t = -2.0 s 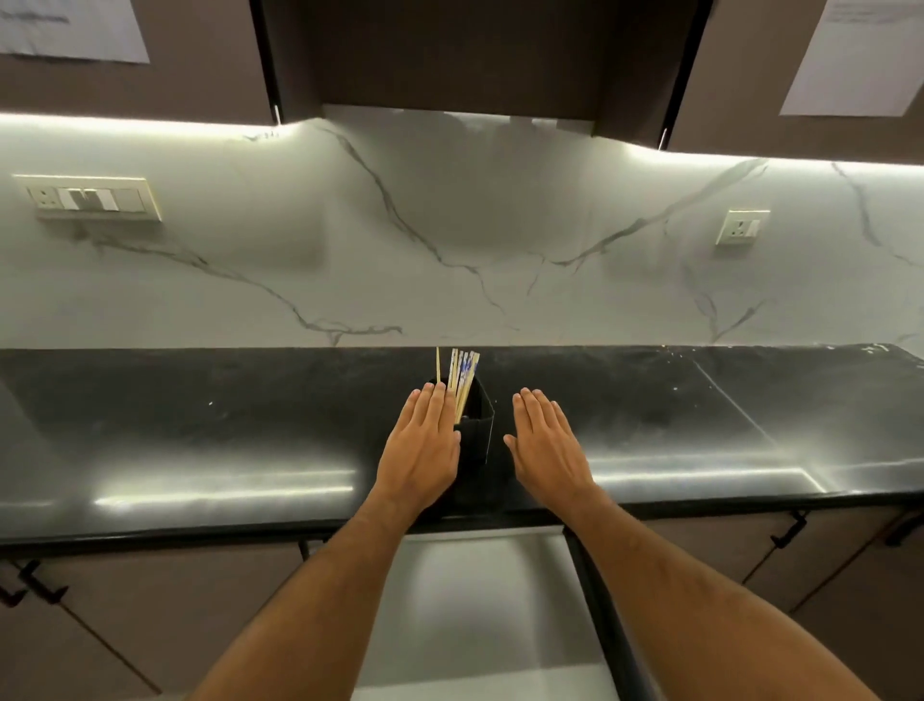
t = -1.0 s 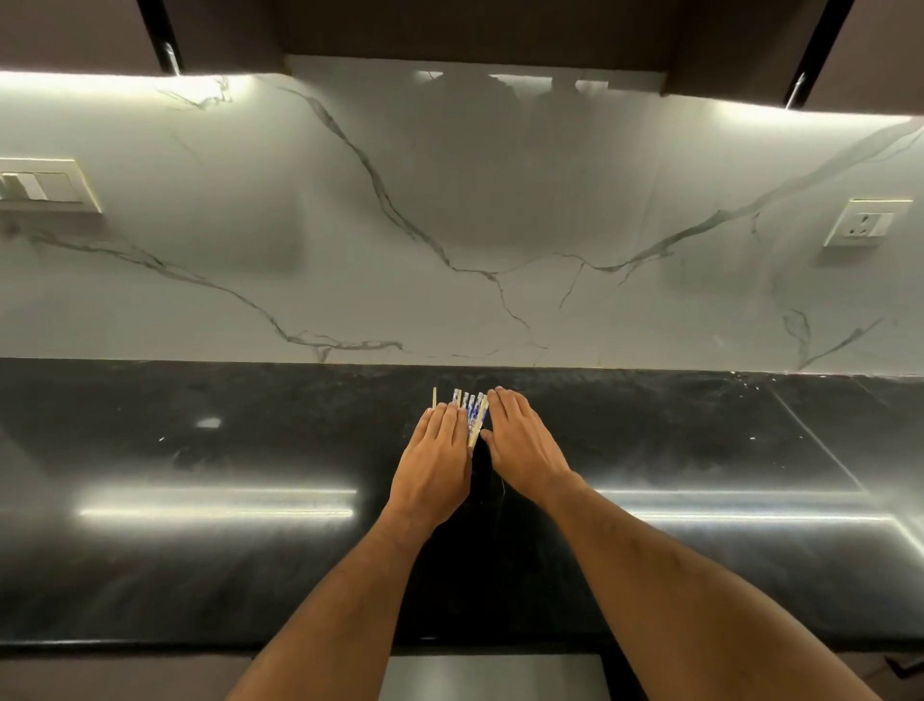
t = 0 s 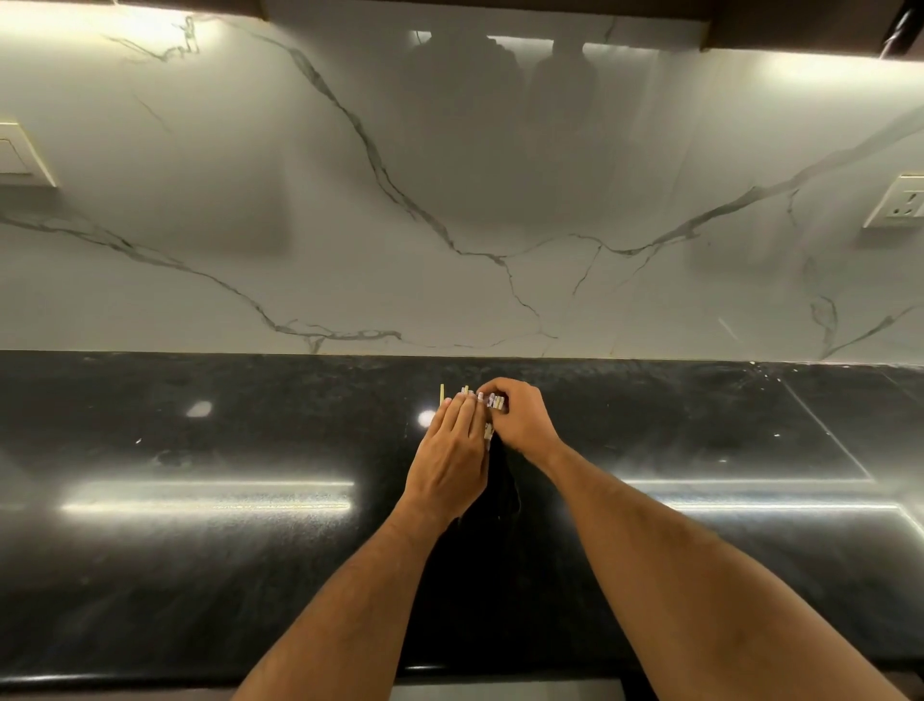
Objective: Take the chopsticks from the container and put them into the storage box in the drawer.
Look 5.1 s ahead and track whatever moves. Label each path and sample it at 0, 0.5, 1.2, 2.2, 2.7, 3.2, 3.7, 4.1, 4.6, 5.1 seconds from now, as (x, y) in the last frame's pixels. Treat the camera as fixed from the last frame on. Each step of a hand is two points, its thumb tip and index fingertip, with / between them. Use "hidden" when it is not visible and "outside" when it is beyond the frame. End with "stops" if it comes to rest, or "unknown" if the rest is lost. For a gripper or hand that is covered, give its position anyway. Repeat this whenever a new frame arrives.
bunch of wooden chopsticks with blue-patterned ends: (488, 416) (491, 423) (491, 412) (473, 417) (467, 421) (480, 410) (473, 428) (482, 465) (488, 478) (497, 482)
left hand: (486, 440)/(482, 402) (492, 434)/(482, 398) (522, 377)/(537, 392) (452, 387)/(468, 384) (440, 388)/(455, 379) (469, 389)/(480, 379) (488, 418)/(502, 416) (509, 474)/(526, 476) (517, 489)/(533, 489) (533, 500)/(551, 497)
right hand: (492, 408)/(481, 398) (490, 409)/(490, 398) (535, 330)/(531, 312) (587, 407)/(597, 394) (520, 504)/(509, 498) (575, 469)/(487, 479) (557, 414)/(541, 420) (529, 413)/(531, 367) (534, 431)/(533, 387) (554, 428)/(551, 394)

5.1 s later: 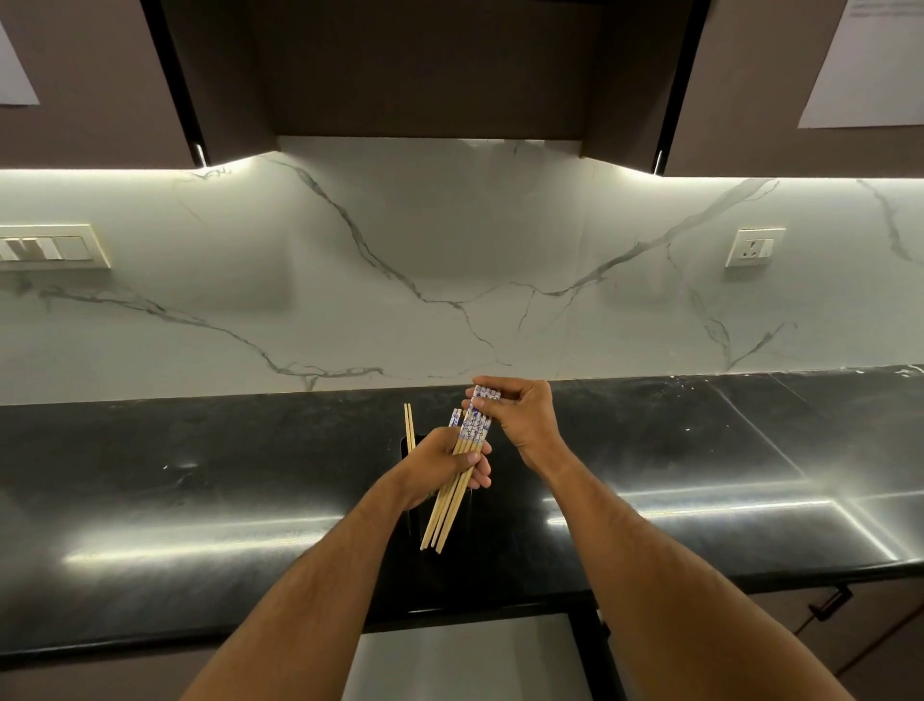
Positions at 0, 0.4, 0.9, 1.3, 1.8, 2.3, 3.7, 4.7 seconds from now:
bunch of wooden chopsticks with blue-patterned ends: (459, 470) (465, 464) (441, 510) (412, 637) outside outside outside hidden
left hand: (472, 455)/(485, 454) (473, 461)/(481, 465) (452, 508)/(455, 508) (406, 651)/(422, 631) outside outside outside outside
right hand: (480, 403)/(478, 383) (498, 403)/(500, 383) (484, 505)/(481, 504) (451, 642)/(447, 637) outside outside outside outside

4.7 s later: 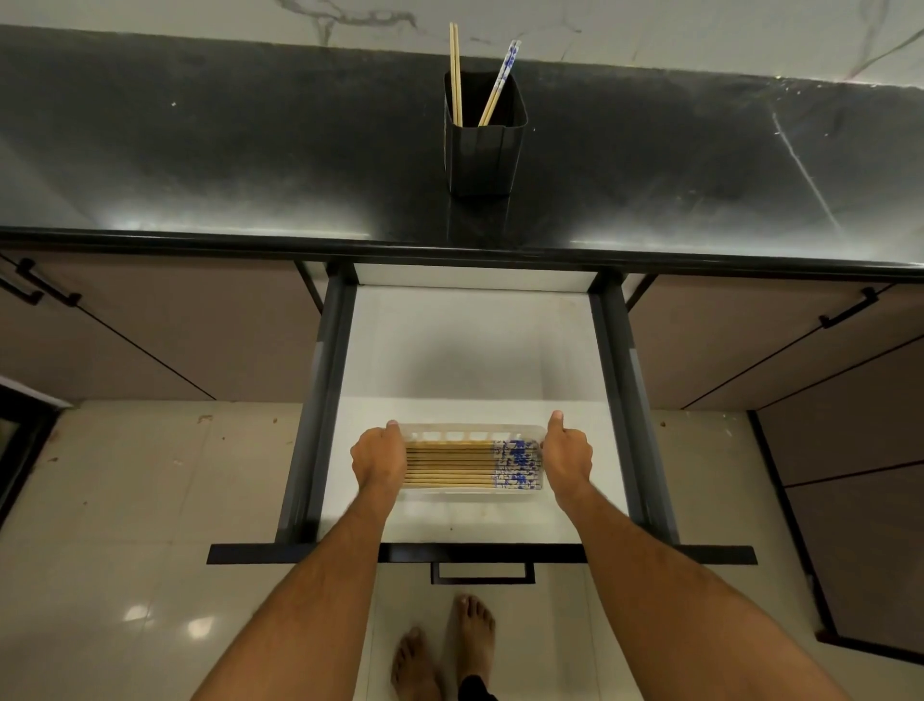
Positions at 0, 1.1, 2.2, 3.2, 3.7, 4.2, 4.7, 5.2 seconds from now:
pair of wooden chopsticks: (456, 91) (456, 91) (456, 91) (456, 91) (461, 89) (449, 54) outside outside
pair of wooden chopsticks: (494, 95) (494, 95) (494, 95) (494, 95) (491, 91) (502, 18) outside outside
left hand: (387, 421)/(398, 443) (379, 431)/(380, 445) (470, 72)/(454, 29) (460, 41)/(452, 52) (465, 37)/(463, 44) outside outside outside
right hand: (558, 414)/(542, 444) (551, 412)/(541, 445) (551, 88)/(585, 41) (507, 45)/(519, 38) (501, 52)/(505, 37) outside outside outside

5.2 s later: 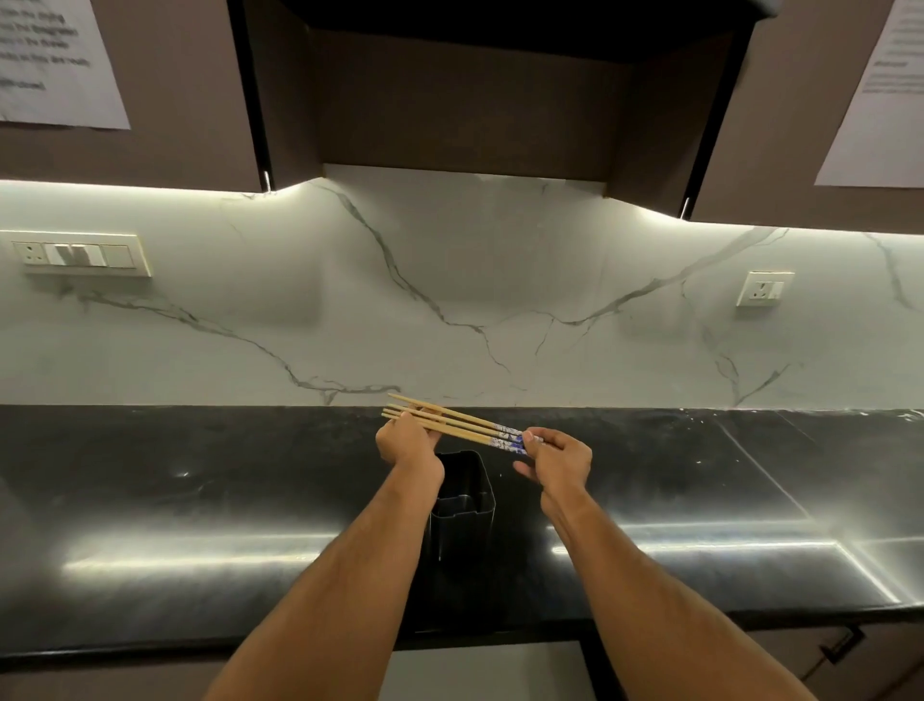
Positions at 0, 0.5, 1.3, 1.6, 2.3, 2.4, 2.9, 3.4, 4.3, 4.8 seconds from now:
pair of wooden chopsticks: (453, 431) (454, 431) (444, 436) (438, 437) (466, 453) (458, 458) (453, 479) (461, 491) (461, 619) outside
pair of wooden chopsticks: (465, 419) (466, 422) (446, 429) (440, 431) (469, 449) (462, 455) (454, 476) (463, 486) (470, 604) outside
left hand: (411, 418)/(416, 410) (414, 414)/(421, 408) (449, 429)/(447, 422) (445, 432)/(442, 423) (454, 454)/(446, 444) (454, 469)/(454, 438) (445, 478)/(444, 490) (456, 491)/(456, 497) (435, 628)/(440, 618) outside
right hand: (524, 439)/(528, 435) (521, 449)/(524, 441) (542, 410)/(501, 425) (493, 422)/(487, 423) (493, 461)/(493, 466) (488, 462)/(486, 468) (548, 409)/(522, 432) (486, 487)/(485, 461) (497, 624)/(497, 618) outside

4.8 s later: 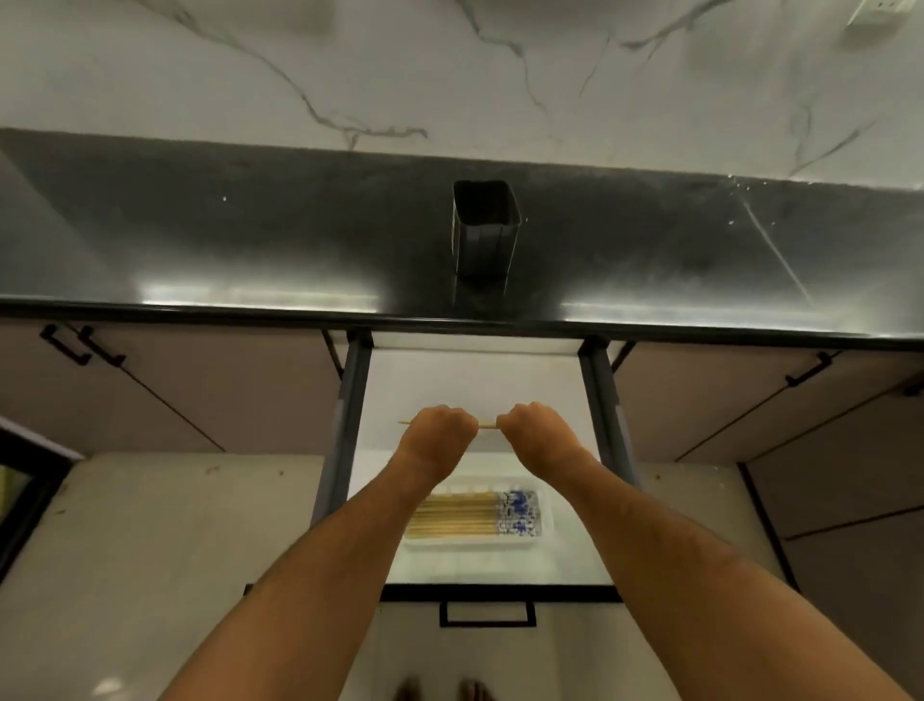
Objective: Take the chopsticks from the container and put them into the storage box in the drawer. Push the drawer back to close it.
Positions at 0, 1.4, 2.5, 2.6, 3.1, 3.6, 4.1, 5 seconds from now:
pair of wooden chopsticks: (484, 426) (475, 506) hidden hidden hidden hidden hidden hidden
pair of wooden chopsticks: (488, 426) (477, 502) hidden hidden hidden hidden hidden hidden
kitchen drawer with black handle: (479, 470) (479, 470) (479, 470) (479, 470) (479, 470) (479, 470) (479, 470) (479, 450)
left hand: (450, 424)/(455, 431) (437, 524)/(446, 507) (406, 481)/(409, 498) (406, 481)/(410, 498) (410, 490)/(408, 498) (441, 484)/(425, 461) (463, 546)/(448, 499) (460, 666)/(480, 614)
right hand: (515, 429)/(513, 430) (510, 512)/(506, 512) (540, 473)/(536, 500) (541, 473)/(536, 499) (535, 472)/(536, 497) (508, 477)/(531, 451) (507, 530)/(532, 486) (504, 640)/(491, 617)

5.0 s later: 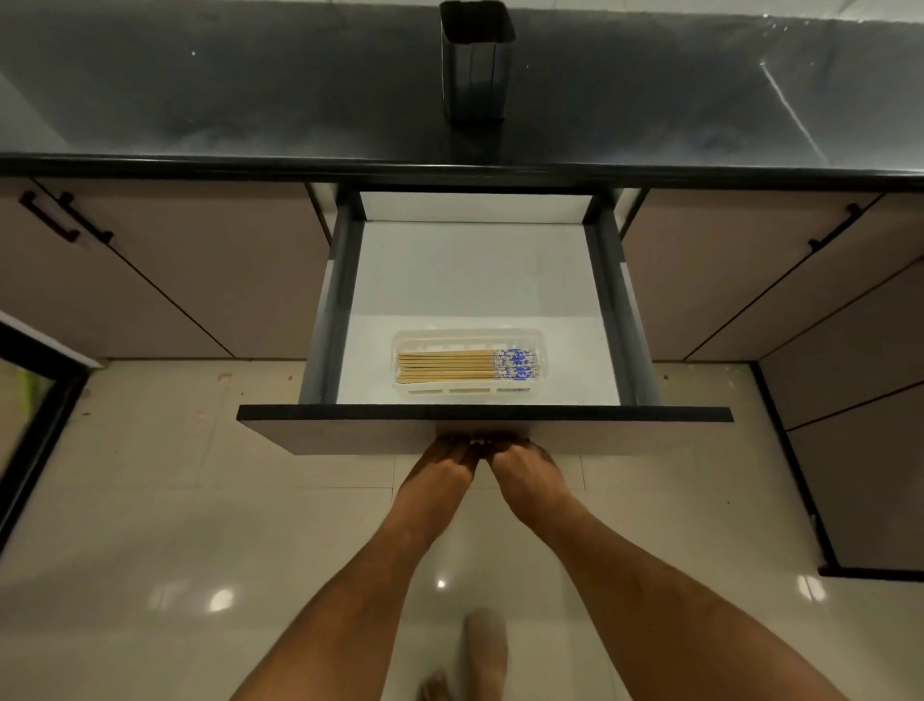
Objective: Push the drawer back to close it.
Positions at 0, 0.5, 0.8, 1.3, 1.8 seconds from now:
kitchen drawer with black handle: (478, 318) (477, 285) (476, 268) (478, 254) (479, 263)
left hand: (457, 494)/(476, 450) (465, 400)/(476, 373) (470, 351)/(476, 333) (472, 283)/(473, 282) (475, 229)/(479, 229)
right hand: (500, 471)/(488, 453) (493, 396)/(480, 378) (489, 346)/(483, 340) (485, 283)/(482, 282) (490, 245)/(479, 233)

